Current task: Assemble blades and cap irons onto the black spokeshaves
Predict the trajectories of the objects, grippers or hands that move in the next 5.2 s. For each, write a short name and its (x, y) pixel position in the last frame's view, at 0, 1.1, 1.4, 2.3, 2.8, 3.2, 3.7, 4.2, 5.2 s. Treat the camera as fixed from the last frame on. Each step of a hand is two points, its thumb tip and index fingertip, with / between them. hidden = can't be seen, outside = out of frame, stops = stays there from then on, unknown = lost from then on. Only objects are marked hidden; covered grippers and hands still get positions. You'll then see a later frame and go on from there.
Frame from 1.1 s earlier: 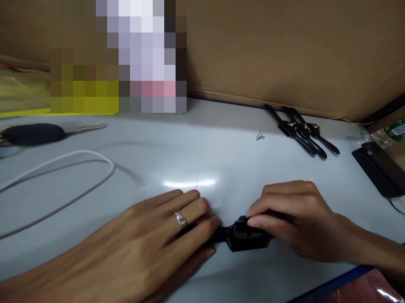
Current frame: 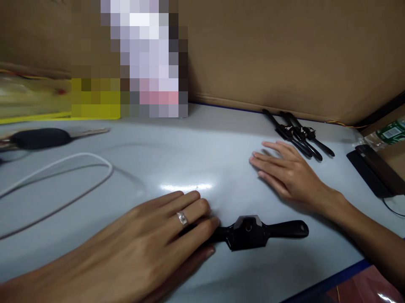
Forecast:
black spokeshave body: (247, 236) (245, 236) (246, 235) (244, 236) (244, 240) stops
black cap iron: (248, 231) (246, 232) (246, 229) (244, 230) (245, 238) (244, 234) (245, 237) (244, 241) (244, 237)
silver wing screw: hidden hidden (268, 186) (254, 212) (244, 229) (247, 232) (243, 223) (238, 227) (244, 228)
left hand: (207, 233)/(215, 240) (190, 235)/(214, 232) (195, 281)/(204, 255) (202, 232)/(216, 235) (189, 233)/(219, 235) (187, 234)/(220, 241) (183, 238)/(219, 244) (182, 239)/(220, 240) (190, 241)/(222, 244)
right hand: (257, 169)/(244, 162) (272, 186)/(274, 195) (264, 184)/(260, 194) (248, 210)/(247, 234) (239, 222)/(237, 237) (249, 216)/(252, 240) (251, 211)/(251, 236) (245, 219)/(246, 248) (255, 217)/(263, 245)

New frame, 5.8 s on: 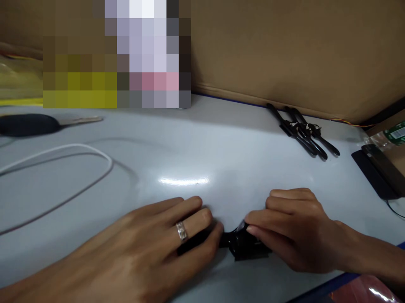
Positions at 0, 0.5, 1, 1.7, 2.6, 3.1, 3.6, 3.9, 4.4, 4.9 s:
black spokeshave body: (246, 244) (244, 243) (246, 242) (244, 234) stops
black cap iron: (246, 240) (246, 236) (249, 237) (246, 231) stops
silver wing screw: (251, 230) (253, 232) (253, 230) (247, 227) (247, 225) stops
slotted steel blade: (240, 227) (241, 227) (240, 227) (235, 220) stops
left hand: (183, 241)/(223, 241) (186, 242)/(220, 241) (179, 238)/(217, 239) (193, 229)/(237, 212) (189, 224)/(232, 219) (185, 227)/(234, 216) (180, 236)/(234, 218) (182, 235)/(231, 220) (181, 232)/(228, 221) (182, 238)/(231, 224)
right hand: (249, 217)/(254, 236) (245, 238)/(271, 260) (256, 214)/(263, 234) (262, 207)/(247, 212) (275, 205)/(256, 217) (278, 212)/(253, 223) (278, 211)/(251, 221) (278, 209)/(252, 223) (270, 210)/(245, 221) (258, 201)/(244, 208)

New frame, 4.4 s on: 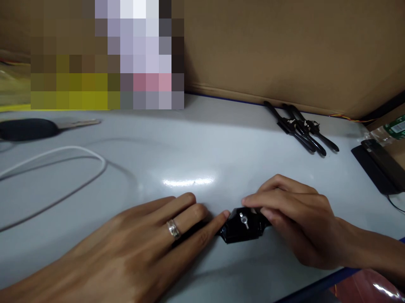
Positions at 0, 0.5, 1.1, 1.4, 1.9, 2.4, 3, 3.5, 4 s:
silver wing screw: (244, 220) (244, 221) (244, 220) hidden (239, 220) hidden (234, 221) hidden hidden
right hand: (267, 207)/(242, 218) (255, 198)/(241, 205) (267, 201)/(252, 216) (269, 214)/(241, 223) (262, 227)/(231, 230) (254, 226)/(232, 223) (254, 226)/(230, 223) (247, 230)/(227, 225) (272, 217)/(238, 228)

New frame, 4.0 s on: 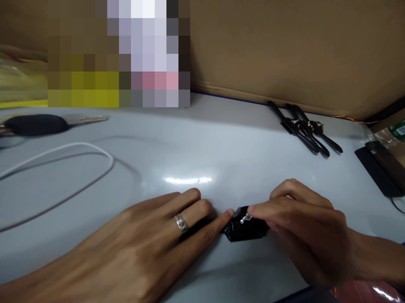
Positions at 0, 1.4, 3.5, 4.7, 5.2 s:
black spokeshave body: (246, 227) (287, 138) stops
black cap iron: (246, 225) (288, 136) stops
silver wing screw: (247, 218) hidden (290, 130) stops
black spokeshave body: (316, 129) (313, 130) (240, 232) (233, 233) (234, 232)
left hand: (184, 231)/(234, 217) (197, 211)/(226, 183) (219, 235)/(235, 209) stops
right hand: (275, 217)/(242, 226) (319, 139)/(320, 141) (278, 215)/(271, 235) (260, 234)/(248, 255) (248, 233)/(237, 242)

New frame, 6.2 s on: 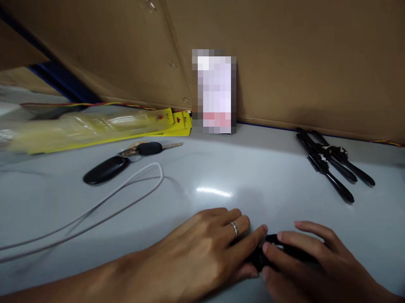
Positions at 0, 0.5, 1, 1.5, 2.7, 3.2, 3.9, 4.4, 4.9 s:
black spokeshave body: (318, 163) (318, 163) (318, 163) (318, 163) (318, 163) (318, 163) (318, 163) (321, 168) (285, 252)
black cap iron: (319, 162) (319, 162) (319, 162) (319, 162) (319, 162) (319, 162) (321, 165) (322, 166) (289, 245)
silver wing screw: (323, 157) (323, 157) (323, 157) (323, 157) (323, 157) (323, 157) hidden hidden (290, 241)
black spokeshave body: (262, 256) (272, 255) (266, 256) (272, 255) (263, 256) (272, 255) (272, 252) (250, 176) (245, 178)
black cap iron: (271, 241) (276, 250) (269, 250) (275, 251) (269, 245) (275, 240) (306, 186) stops
silver wing screw: (276, 246) (277, 249) (272, 249) (279, 250) hidden hidden (312, 169) (305, 157) (299, 146)
slotted steel blade: (263, 240) (264, 240) (262, 241) (264, 240) hidden (267, 246) (297, 201) stops
left hand: (262, 266)/(266, 232) (261, 260)/(265, 230) (259, 262)/(266, 230) (261, 262)/(266, 230) (261, 258)/(266, 231) (258, 261)/(265, 232) (236, 246)/(265, 228) (235, 207)/(254, 183) (227, 255)/(261, 237)
right hand: (270, 264)/(256, 267) (274, 258)/(262, 264) (272, 256)/(259, 257) (272, 259)/(258, 267) (274, 254)/(264, 264) (290, 240)/(274, 256) (313, 171)/(302, 159) (325, 179)/(334, 185) (310, 257)/(309, 266)

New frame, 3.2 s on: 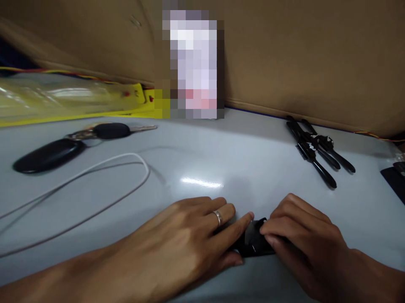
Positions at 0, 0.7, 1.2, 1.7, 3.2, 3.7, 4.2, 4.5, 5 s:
black spokeshave body: (306, 151) (306, 151) (306, 157) (269, 238) (271, 248) (267, 252) (266, 253) (265, 253) (255, 255)
black cap iron: (308, 150) (307, 154) (307, 155) (270, 231) (270, 243) (264, 248) (262, 248) (261, 248) (263, 235)
silver wing screw: (310, 146) hidden hidden (271, 228) (269, 238) (267, 246) (269, 245) (267, 245) (267, 218)
black spokeshave body: (256, 242) (257, 239) (235, 165) (230, 167) stops
black cap iron: (259, 227) (291, 173) stops
silver wing screw: hidden (297, 157) (292, 145) (287, 134) stops
slotted steel blade: (252, 233) (282, 189) stops
left hand: (241, 249)/(250, 220) (220, 236)/(250, 216) (219, 197)/(239, 172) (210, 245)/(245, 225) (240, 247)/(253, 233) (229, 243)/(253, 232) (220, 241)/(250, 232) (221, 240)/(248, 234) (219, 237)/(245, 234)
right hand: (274, 226)/(258, 242) (299, 160)/(289, 148) (309, 168)/(317, 173) (292, 240)/(292, 248) (293, 236)/(283, 254) (279, 244)/(256, 251) (269, 247)/(249, 250) (270, 245)/(248, 251) (263, 255)/(246, 261)

